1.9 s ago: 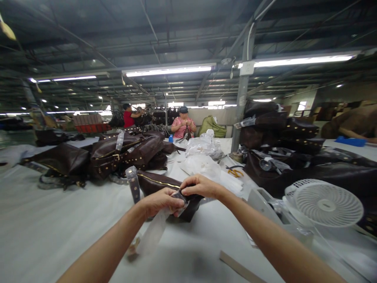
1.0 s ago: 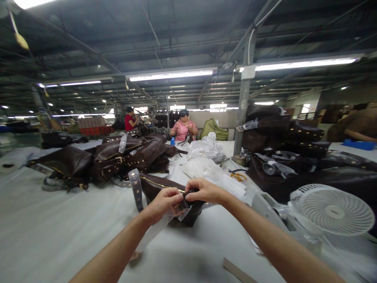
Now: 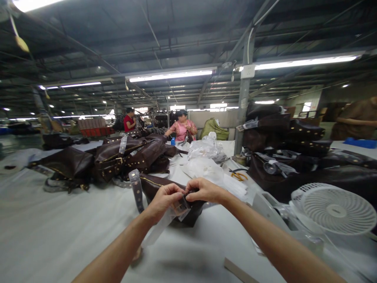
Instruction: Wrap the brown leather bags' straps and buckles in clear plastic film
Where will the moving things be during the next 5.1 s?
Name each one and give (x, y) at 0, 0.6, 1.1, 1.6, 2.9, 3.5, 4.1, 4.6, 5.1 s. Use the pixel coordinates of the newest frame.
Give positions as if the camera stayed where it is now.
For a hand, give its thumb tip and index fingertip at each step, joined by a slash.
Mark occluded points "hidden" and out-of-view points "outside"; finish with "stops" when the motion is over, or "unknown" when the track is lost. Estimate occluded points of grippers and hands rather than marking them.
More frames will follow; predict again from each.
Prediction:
left hand: (185, 195)/(181, 196) (185, 200)/(181, 199) (185, 188)/(185, 193) (188, 200)/(189, 202) (188, 197)/(187, 201) (188, 200)/(187, 204) (188, 201)/(190, 206) (187, 200)/(186, 206) (188, 202)/(189, 211)
right hand: (188, 200)/(186, 198) (189, 204)/(187, 201) (188, 204)/(187, 200) (188, 203)/(187, 200) (191, 189)/(190, 190) (191, 205)/(192, 211) (196, 205)/(195, 207) (199, 196)/(193, 193) (193, 200)/(193, 198)

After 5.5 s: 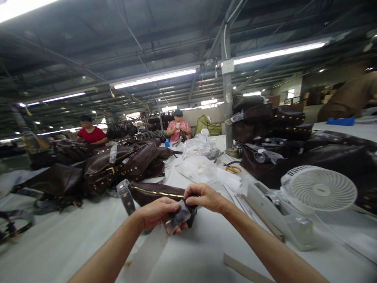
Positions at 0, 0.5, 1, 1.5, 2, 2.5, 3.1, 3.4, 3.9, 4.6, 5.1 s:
brown leather bag with gold zipper: (164, 204) (165, 203) (164, 203) (164, 202) (164, 203) (164, 203) (164, 204) (163, 204) (163, 204) (162, 205) (158, 209)
left hand: (180, 204)/(185, 218) (184, 201)/(183, 204) (184, 198)/(185, 202) (184, 200)/(183, 205) (181, 198)/(184, 204) (182, 198)/(180, 201) (185, 201)/(182, 197) (185, 201)/(180, 199) (185, 200)/(180, 200) (184, 201)/(179, 201) (182, 206)/(179, 204)
right hand: (186, 203)/(186, 201) (183, 200)/(183, 199) (194, 211)/(196, 212) (193, 208)/(194, 212) (196, 205)/(189, 201) (193, 203)/(191, 207) (191, 210)/(192, 215) (191, 210)/(193, 214) (192, 209)/(194, 216) (190, 210)/(192, 216) (187, 211)/(181, 202)

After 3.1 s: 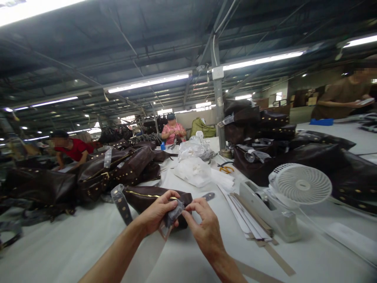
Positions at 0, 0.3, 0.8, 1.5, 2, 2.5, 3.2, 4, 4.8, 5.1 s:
clear plastic film sleeve: (164, 226) (163, 226) (163, 226) (163, 227) (158, 228) (152, 212) (168, 200) (165, 190) (162, 192) (161, 192)
left hand: (179, 202)/(176, 198) (179, 202)/(175, 200) (179, 201)/(174, 201) (179, 201)/(174, 202) (176, 207)/(173, 205) (170, 205)/(172, 195) (175, 207)/(179, 193) (169, 197)/(172, 201) (173, 199)/(176, 199) (171, 202)/(174, 194)
right hand: (185, 210)/(186, 215) (185, 210)/(187, 213) (186, 209)/(188, 216) (184, 210)/(186, 215) (181, 211)/(175, 203) (176, 208)/(174, 200) (179, 195)/(175, 195) (181, 185)/(178, 185) (179, 188)/(178, 187) (179, 190)/(177, 190)

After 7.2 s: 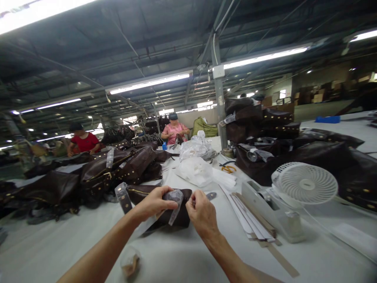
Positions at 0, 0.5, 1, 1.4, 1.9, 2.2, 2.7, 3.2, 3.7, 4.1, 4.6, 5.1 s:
brown leather bag with gold zipper: (160, 208) (160, 208) (159, 208) (159, 209) (159, 209) (159, 209) (157, 210) (159, 207) (159, 208) (161, 209) (163, 208) (165, 213)
clear plastic film sleeve: (170, 198) (171, 199) (171, 201) (171, 202) (171, 205) (170, 206) (168, 206) (176, 201) (179, 202) (179, 204) (176, 204) (166, 204)
left hand: (177, 207)/(177, 198) (177, 208)/(177, 197) (176, 211)/(176, 200) (175, 212)/(178, 200) (172, 216)/(181, 204) (173, 218)/(182, 202) (170, 214)/(174, 199) (178, 205)/(181, 196) (180, 206)/(179, 205) (180, 211)/(182, 198) (181, 202)/(180, 211) (174, 200)/(171, 207)
right hand: (193, 200)/(191, 204) (184, 194)/(187, 200) (185, 196)/(186, 201) (180, 199)/(183, 201) (181, 203)/(183, 205) (183, 202)/(184, 205) (183, 199)/(185, 201) (183, 195)/(185, 196) (190, 207)/(186, 208) (189, 206)/(186, 205) (185, 203)/(181, 202) (172, 203)/(166, 201)

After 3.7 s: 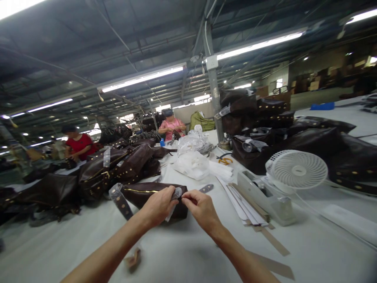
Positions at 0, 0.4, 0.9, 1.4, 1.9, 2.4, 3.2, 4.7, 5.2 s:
brown leather bag with gold zipper: (156, 202) (157, 202) (158, 202) (161, 206) (161, 208) (154, 210) (153, 212) (135, 232) (136, 236)
clear plastic film sleeve: (175, 195) (175, 197) (171, 197) (162, 198) (159, 167) (153, 173) (144, 193) (133, 258) (144, 239)
left hand: (176, 199)/(175, 198) (176, 203)/(178, 191) (176, 195)/(176, 204) (169, 193)/(167, 200) (174, 180)/(177, 185) (167, 194)/(170, 198) (168, 205)/(172, 209) (157, 219)/(160, 228) (150, 229)/(155, 227)
right hand: (185, 199)/(182, 200) (184, 198)/(182, 198) (180, 196)/(177, 195) (167, 196)/(162, 195) (183, 185)/(179, 194) (176, 192)/(171, 196) (173, 197)/(170, 197) (163, 233)/(165, 232) (169, 221)/(172, 229)

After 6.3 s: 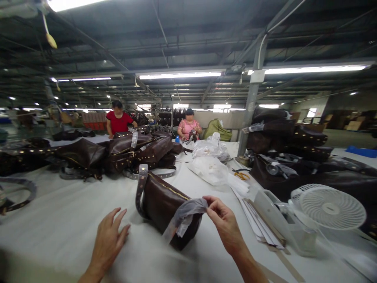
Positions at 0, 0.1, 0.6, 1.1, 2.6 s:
brown leather bag with gold zipper: (170, 210) (170, 208) (174, 211) (181, 209) (170, 209)
clear plastic film sleeve: (182, 214) (181, 213) (187, 200) (202, 190) (226, 200)
left hand: (128, 223)/(127, 211) (142, 217)/(143, 206) (185, 210)/(184, 203) (195, 180)/(196, 182) (203, 197)/(202, 201)
right hand: (206, 206)/(211, 215) (206, 206)/(211, 215) (204, 206)/(208, 214) (205, 203)/(203, 207) (211, 193)/(208, 183)

